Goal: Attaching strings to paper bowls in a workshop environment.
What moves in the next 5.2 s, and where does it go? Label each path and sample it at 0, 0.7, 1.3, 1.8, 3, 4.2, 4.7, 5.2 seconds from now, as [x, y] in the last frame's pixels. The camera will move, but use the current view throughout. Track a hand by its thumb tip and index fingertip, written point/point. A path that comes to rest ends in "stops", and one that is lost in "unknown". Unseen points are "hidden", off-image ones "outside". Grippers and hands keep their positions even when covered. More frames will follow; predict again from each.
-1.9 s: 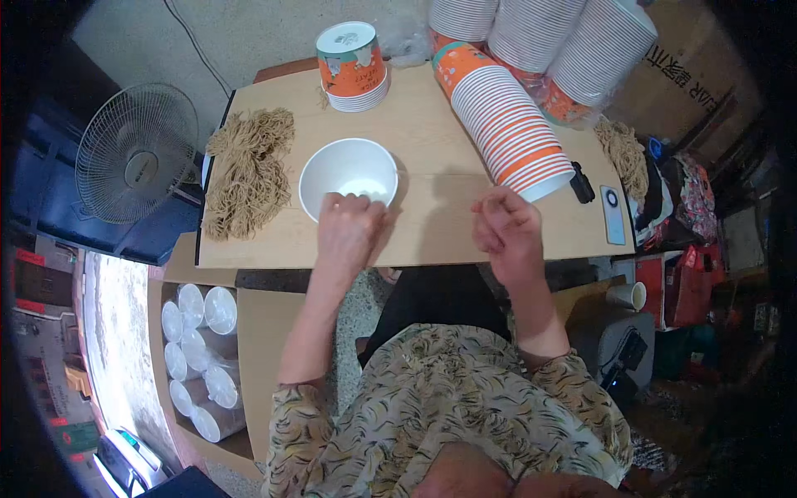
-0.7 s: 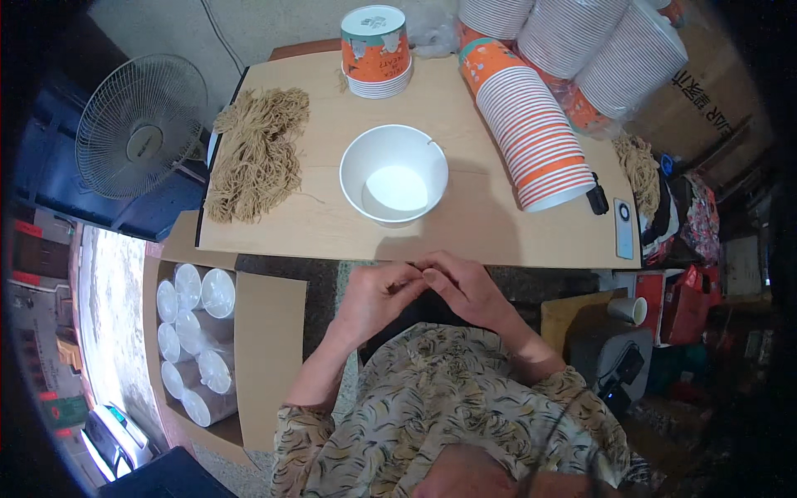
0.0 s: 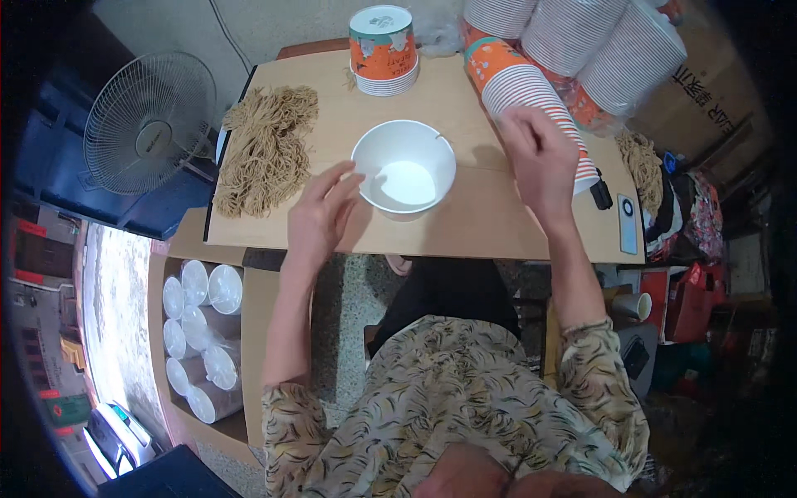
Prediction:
orange paper bowl with white inside: [403, 167] [402, 205] [409, 210] [411, 205] [384, 184] [395, 185] [401, 183] [391, 191]
piece of tan twine: [467, 127] [423, 206] [424, 212] [427, 209] [379, 185] [405, 187] [405, 186] [399, 207]
left hand: [346, 196]/[355, 180] [373, 265]/[382, 250] [382, 269]/[389, 254] [389, 271]/[397, 252] [399, 239]/[407, 221] [409, 232]/[407, 231] [395, 214]/[396, 220] [396, 212]/[408, 224]
right hand: [502, 124]/[500, 123] [419, 244]/[422, 244] [415, 250]/[419, 255] [412, 252]/[420, 254] [409, 230]/[406, 230] [420, 255]/[422, 254] [424, 248]/[422, 243] [405, 208]/[403, 205]

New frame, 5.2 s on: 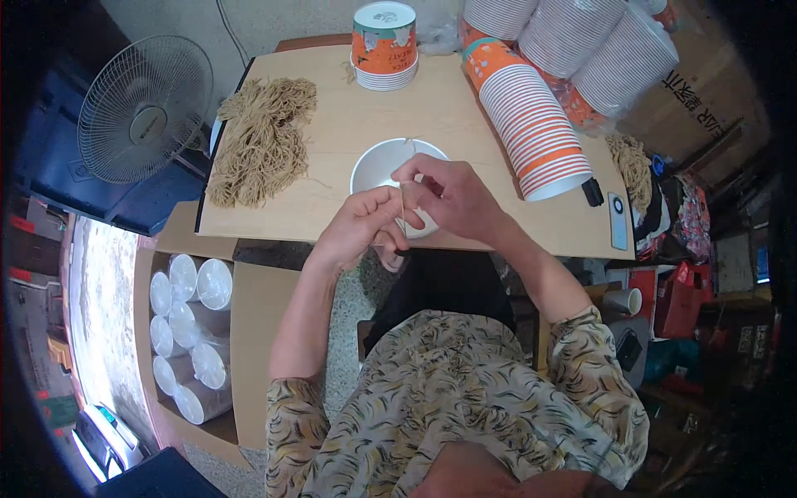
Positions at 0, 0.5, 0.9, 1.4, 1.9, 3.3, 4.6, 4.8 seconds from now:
orange paper bowl with white inside: [396, 177] [408, 181] [422, 189] [410, 174] [404, 164] [409, 162] [411, 167] [412, 168]
piece of tan twine: [403, 193] [407, 182] [401, 184] [386, 162] [392, 172] [397, 179] [410, 187] [412, 190]
left hand: [401, 198]/[412, 210] [395, 189]/[405, 201] [390, 184]/[397, 187] [373, 166]/[378, 168] [388, 184]/[388, 178] [386, 183]/[385, 177] [402, 195]/[405, 190] [402, 193]/[406, 192]
right hand: [411, 194]/[408, 191] [418, 175]/[420, 176] [412, 168]/[412, 171] [396, 147]/[394, 150] [399, 164]/[396, 167] [403, 202]/[406, 186] [411, 189]/[410, 193] [416, 180]/[414, 190]

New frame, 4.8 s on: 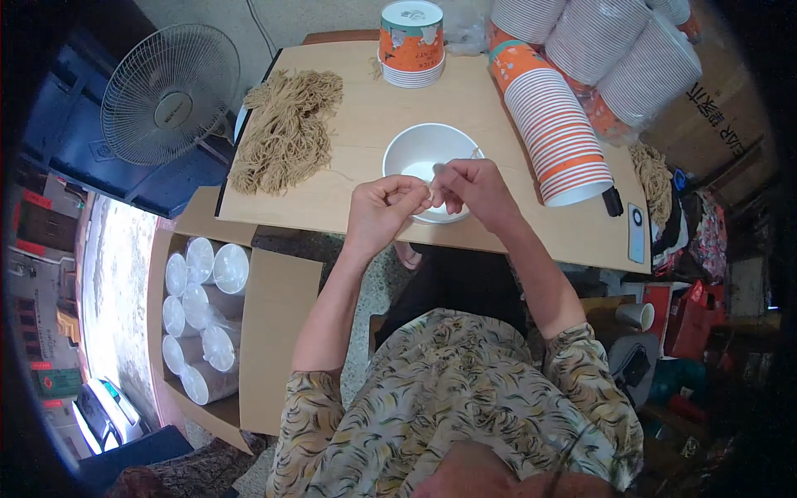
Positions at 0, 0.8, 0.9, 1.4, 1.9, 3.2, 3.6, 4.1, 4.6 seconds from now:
orange paper bowl with white inside: [433, 166] [435, 164] [433, 164] [432, 163] [431, 165] [442, 177] [440, 174] [453, 169] [463, 119]
piece of tan twine: [432, 187] [431, 187] [428, 187] [425, 185] [427, 183] [428, 188] [436, 179] [444, 177] [451, 181]
left hand: [422, 189]/[426, 189] [420, 190]/[420, 187] [420, 192]/[420, 189] [417, 190]/[417, 187] [416, 193]/[419, 181] [417, 200]/[419, 192] [395, 207]/[396, 200] [400, 221]/[396, 202] [450, 209]/[458, 190]
right hand: [437, 177]/[434, 187] [435, 193]/[429, 189] [431, 194]/[428, 191] [434, 183]/[428, 181] [434, 184]/[430, 181] [438, 190]/[441, 190] [465, 162]/[465, 167] [485, 149]/[482, 152] [454, 159]/[450, 147]

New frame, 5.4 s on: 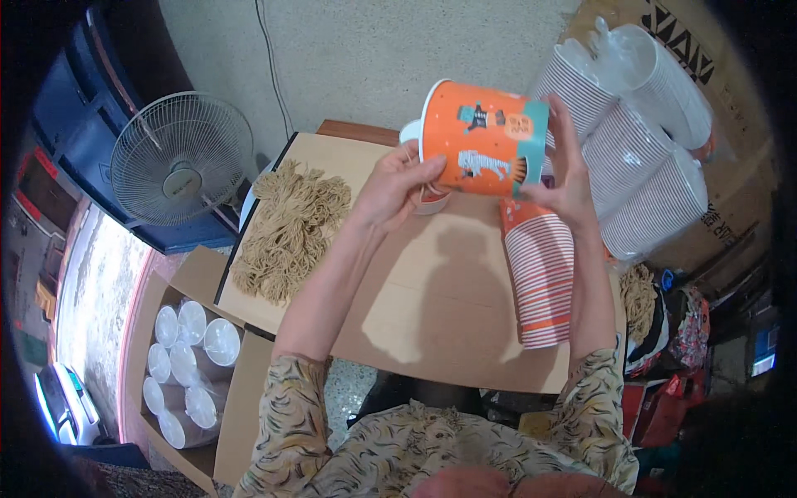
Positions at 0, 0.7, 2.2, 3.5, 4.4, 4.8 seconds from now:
orange paper bowl with white inside: [483, 139] [427, 141] [431, 176] stops
orange paper bowl with white inside: hidden hidden [551, 332] [564, 361] [432, 300] [432, 308]
piece of tan twine: hidden hidden hidden hidden [329, 281] [372, 333]
left hand: [435, 159]/[444, 144] [382, 136]/[385, 137] [522, 351]/[524, 342] [537, 371]/[545, 352] [341, 302]/[336, 297] [415, 388]/[418, 382]
right hand: [517, 189]/[556, 100] [422, 131]/[445, 92] [577, 328]/[583, 323] [594, 361]/[597, 352] [477, 322]/[470, 333] [449, 372]/[432, 357]

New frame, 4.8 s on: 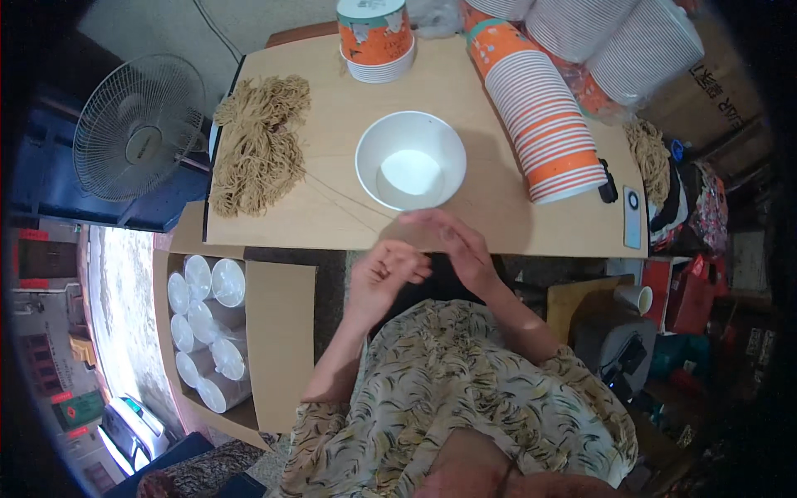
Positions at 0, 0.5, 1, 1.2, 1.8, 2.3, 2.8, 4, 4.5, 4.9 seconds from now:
orange paper bowl with white inside: [410, 161] [410, 161] [410, 161] [410, 161] [423, 200] [412, 195] [385, 185] [421, 201] stops
piece of tan twine: [349, 204] [434, 240] [434, 247] [450, 235] [442, 227] [432, 238] [444, 205] [416, 220] [407, 235] [398, 237]
left hand: [412, 259]/[414, 251] [423, 233]/[414, 216] [422, 244]/[415, 228] [411, 239]/[405, 224] [393, 252]/[404, 239] [369, 246]/[374, 233] [376, 235]/[373, 227] [373, 206]/[392, 196] [366, 218]/[383, 202] [368, 217]/[386, 204]
right hand: [444, 230]/[423, 217] [442, 239]/[434, 240] [444, 249]/[442, 249] [457, 238]/[456, 238] [453, 225]/[454, 220] [440, 236]/[445, 233] [458, 210]/[459, 205] [424, 215]/[430, 210] [415, 236]/[421, 228] [407, 236]/[412, 230]

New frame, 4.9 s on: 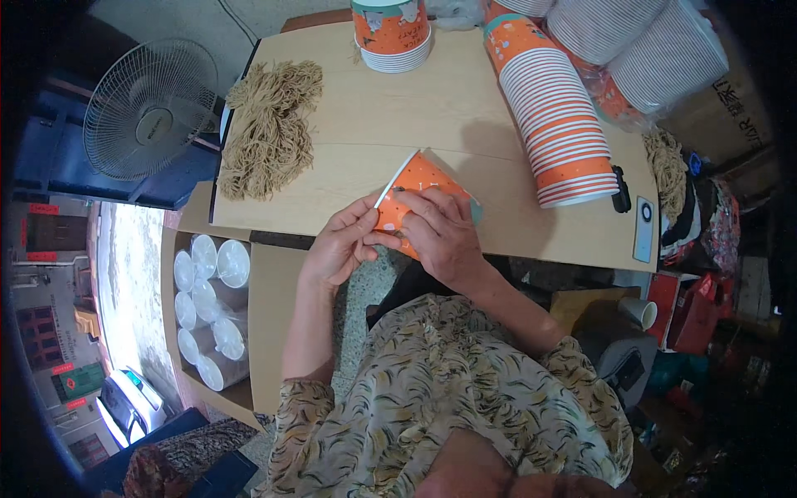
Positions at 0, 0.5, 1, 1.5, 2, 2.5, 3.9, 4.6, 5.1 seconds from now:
orange paper bowl with white inside: [423, 199] [425, 202] [425, 199] [382, 142] [407, 170] [411, 182] [399, 159] [397, 152] [407, 159]
piece of tan twine: [400, 232] [399, 232] [405, 232] [455, 206] [423, 214] [427, 226] [427, 214] [436, 217] [455, 200]
left hand: [371, 209]/[390, 196] [373, 211]/[393, 197] [375, 207]/[394, 197] [386, 205]/[395, 191] [389, 243]/[407, 219] [404, 248]/[409, 229] [409, 218]/[421, 202] [413, 211]/[423, 181] [437, 200]/[437, 214]
right hand: [409, 232]/[414, 225] [408, 235]/[414, 225] [411, 227]/[416, 220] [475, 202]/[472, 202] [432, 210]/[438, 211] [435, 221]/[441, 220] [430, 224]/[428, 226] [448, 231]/[452, 233] [477, 188]/[464, 193]

